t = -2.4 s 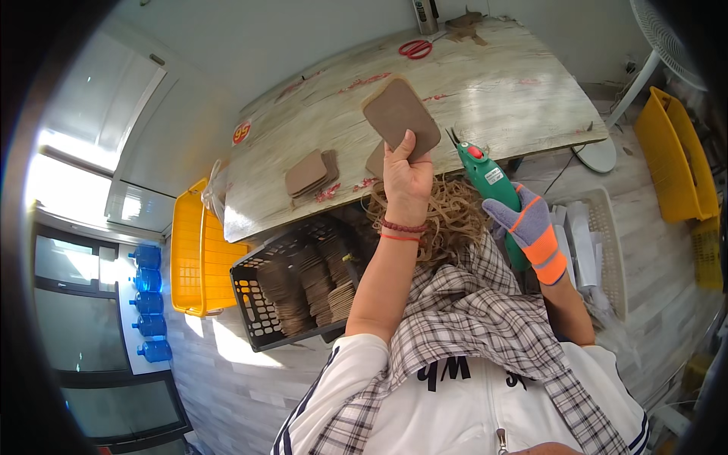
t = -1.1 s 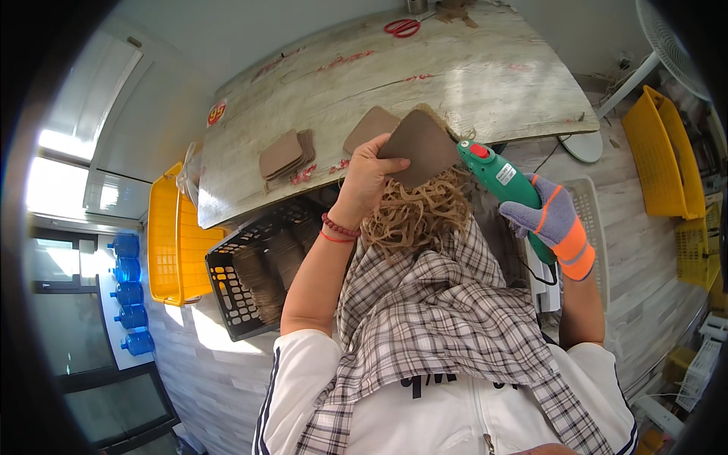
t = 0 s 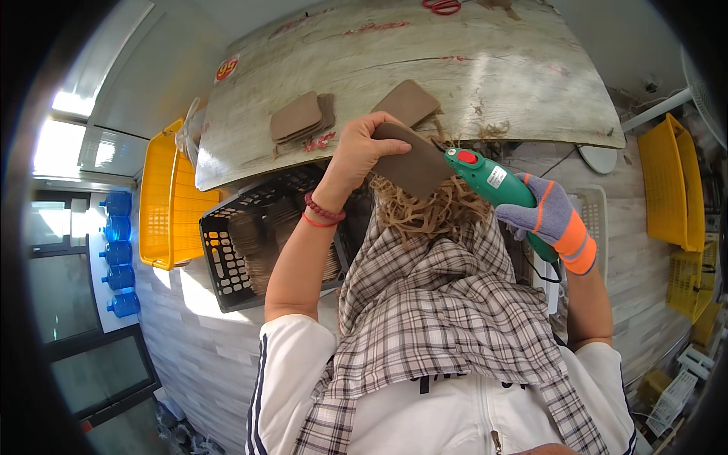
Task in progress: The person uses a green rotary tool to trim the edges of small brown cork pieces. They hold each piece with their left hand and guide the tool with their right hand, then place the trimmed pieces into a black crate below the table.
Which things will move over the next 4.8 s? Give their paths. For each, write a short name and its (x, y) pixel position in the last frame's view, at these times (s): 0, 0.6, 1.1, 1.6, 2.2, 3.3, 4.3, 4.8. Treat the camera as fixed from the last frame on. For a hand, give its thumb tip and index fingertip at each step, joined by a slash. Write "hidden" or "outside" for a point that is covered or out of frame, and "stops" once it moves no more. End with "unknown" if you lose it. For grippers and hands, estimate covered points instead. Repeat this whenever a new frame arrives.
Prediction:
green electric cutting tool: (491, 180) (479, 163) (501, 176) (509, 175) (523, 156) (521, 167) (469, 166) (493, 163)
brown cork piece: (412, 159) (365, 143) (297, 113) (297, 113) (297, 113) (297, 113) (297, 113) hidden
brown cork piece: (407, 104) (407, 104) (407, 105) (412, 85) (456, 84) (455, 152) (406, 164) (296, 111)
left hand: (407, 147)/(406, 134) (353, 127)/(350, 103) (393, 120)/(374, 96) (407, 97)/(396, 86) (459, 104)/(445, 89) (434, 163)/(441, 140) (403, 151)/(405, 134) (281, 113)/(266, 101)
right hand: (496, 212)/(502, 196) (479, 191)/(485, 177) (500, 201)/(506, 189) (505, 198)/(511, 185) (513, 178)/(519, 171) (520, 197)/(524, 179) (471, 195)/(479, 179) (491, 188)/(498, 175)

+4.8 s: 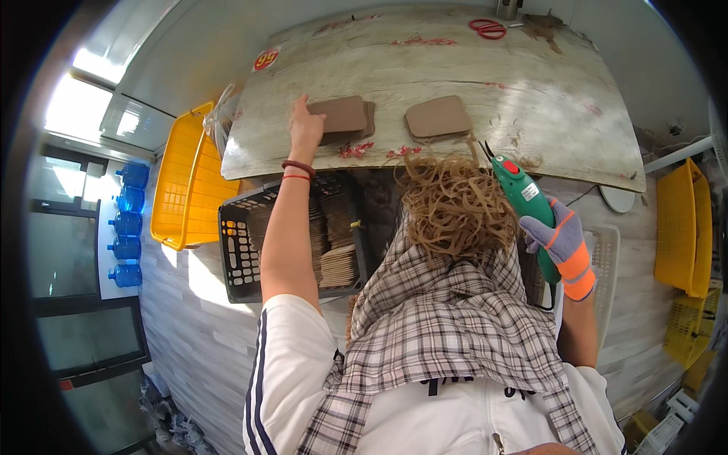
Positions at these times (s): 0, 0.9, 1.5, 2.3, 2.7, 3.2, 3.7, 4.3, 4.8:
green electric cutting tool: (526, 197) (545, 197) (558, 187) (557, 201) (532, 201) (520, 208) (499, 215) (502, 197) (528, 204)
brown cork piece: (437, 116) (461, 95) (499, 101) (469, 135) (457, 171) (417, 176) (416, 195) (377, 146) (336, 117)
left hand: (321, 112)/(307, 99) (466, 113)/(453, 98) (504, 122)/(490, 102) (451, 151)/(453, 122) (440, 185)/(448, 155) (405, 168)/(398, 151) (413, 175)/(412, 160) (364, 133)/(362, 112) (429, 126)/(413, 100)
right hand: (521, 221)/(528, 208) (535, 219)/(542, 209) (544, 210)/(554, 202) (551, 236)/(560, 213) (528, 238)/(538, 212) (517, 244)/(523, 221) (500, 250)/(509, 229) (499, 226)/(506, 207) (524, 230)/(531, 217)

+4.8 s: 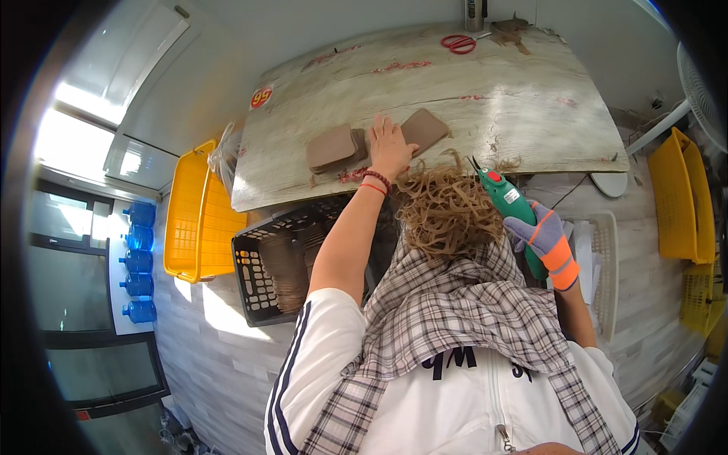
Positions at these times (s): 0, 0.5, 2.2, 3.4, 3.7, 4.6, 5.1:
green electric cutting tool: (508, 199) (516, 198) (517, 190) (490, 201) (475, 198) (521, 192) (515, 176)
brown cork piece: (422, 130) (427, 129) (442, 161) (426, 193) (432, 212) (332, 144) (332, 144)
brown cork piece: hidden (395, 112) (385, 105) (385, 105) (385, 105) (406, 114) (423, 106)
left hand: (414, 144)/(397, 123) (420, 138)/(406, 132) (432, 175)/(436, 152) (425, 180)/(425, 164) (430, 196)/(437, 161) (393, 116)/(383, 102) (435, 116)/(419, 103)
right hand: (508, 222)/(514, 211) (512, 220)/(520, 210) (518, 220)/(524, 203) (493, 228)/(500, 214) (478, 224)/(485, 209) (518, 210)/(523, 202) (511, 196)/(518, 191)

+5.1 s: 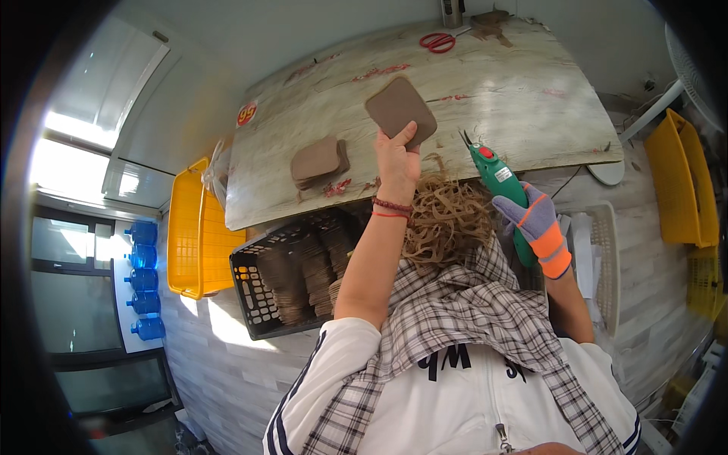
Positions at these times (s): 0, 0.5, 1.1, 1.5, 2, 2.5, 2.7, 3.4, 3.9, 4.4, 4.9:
green electric cutting tool: (499, 177) (506, 178) (527, 176) (524, 205) (502, 204) (489, 217) (483, 218) (454, 222) (480, 205) (492, 198) (499, 198)
brown cork piece: (400, 113) (431, 117) (448, 146) (438, 168) (434, 200) (397, 198) (399, 205) (409, 238) (317, 158) stops
left hand: (411, 123)/(396, 111) (447, 136)/(428, 115) (448, 165)/(441, 141) (424, 189)/(434, 156) (419, 213)/(429, 185) (388, 183)/(385, 170) (393, 189)/(390, 177) (414, 227)/(416, 198) (297, 149)/(288, 144) (310, 143)/(310, 150) (256, 161)/(258, 159)
right hand: (496, 200)/(504, 192) (498, 202)/(507, 194) (522, 204)/(528, 190) (523, 235)/(532, 209) (502, 233)/(505, 214) (492, 245)/(498, 229) (487, 246)/(494, 230) (461, 248)/(464, 231) (483, 226)/(489, 217) (492, 219)/(497, 208) (499, 214)/(504, 207)

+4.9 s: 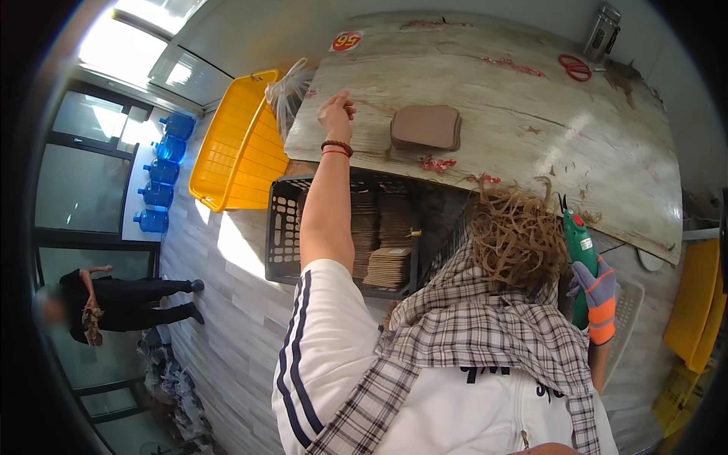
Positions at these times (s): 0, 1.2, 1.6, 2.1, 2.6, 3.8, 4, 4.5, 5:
green electric cutting tool: (581, 248) (590, 260) (592, 263) (591, 259) (584, 245) (525, 149) (531, 151) (638, 206) (637, 241)
stack of brown cork pieces: (425, 130) (425, 130) (425, 130) (425, 130) (436, 139) (475, 143) (483, 148) (365, 231) (388, 246)
left hand: (344, 95)/(346, 93) (457, 207)/(456, 202) (492, 220)/(513, 212) (421, 124)/(419, 98) (428, 148)/(417, 114) (471, 154)/(458, 117) (477, 154)/(466, 121) (371, 217)/(358, 194) (394, 247)/(398, 227)
right hand: (577, 263)/(580, 257) (585, 276)/(587, 273) (585, 279)/(588, 276) (583, 274)/(587, 268) (576, 262)/(583, 254) (510, 157)/(524, 159) (517, 159)/(531, 160) (635, 213)/(632, 211) (636, 256)/(631, 259)

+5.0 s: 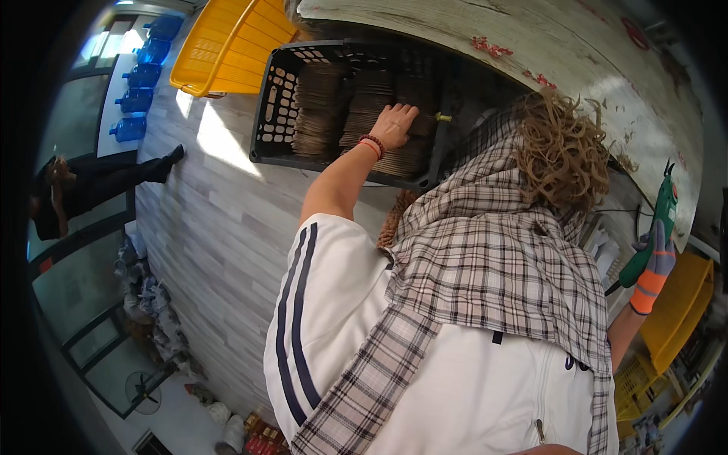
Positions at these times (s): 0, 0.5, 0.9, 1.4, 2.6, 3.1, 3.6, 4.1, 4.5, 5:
green electric cutting tool: (664, 213) (661, 207) (659, 211) (648, 212) (651, 219) (650, 222) (650, 225) (650, 235) (653, 232) (646, 231)
left hand: (406, 134)/(415, 113) (406, 133)/(417, 110) (411, 112)/(402, 105) (410, 110)/(398, 113) unknown
right hand: (660, 226)/(654, 227) (655, 220)/(651, 223) (654, 223)/(650, 226) (643, 217)/(643, 222) (646, 224)/(645, 228) (644, 227)/(644, 231) (646, 230)/(645, 235) (644, 237)/(643, 240) stops

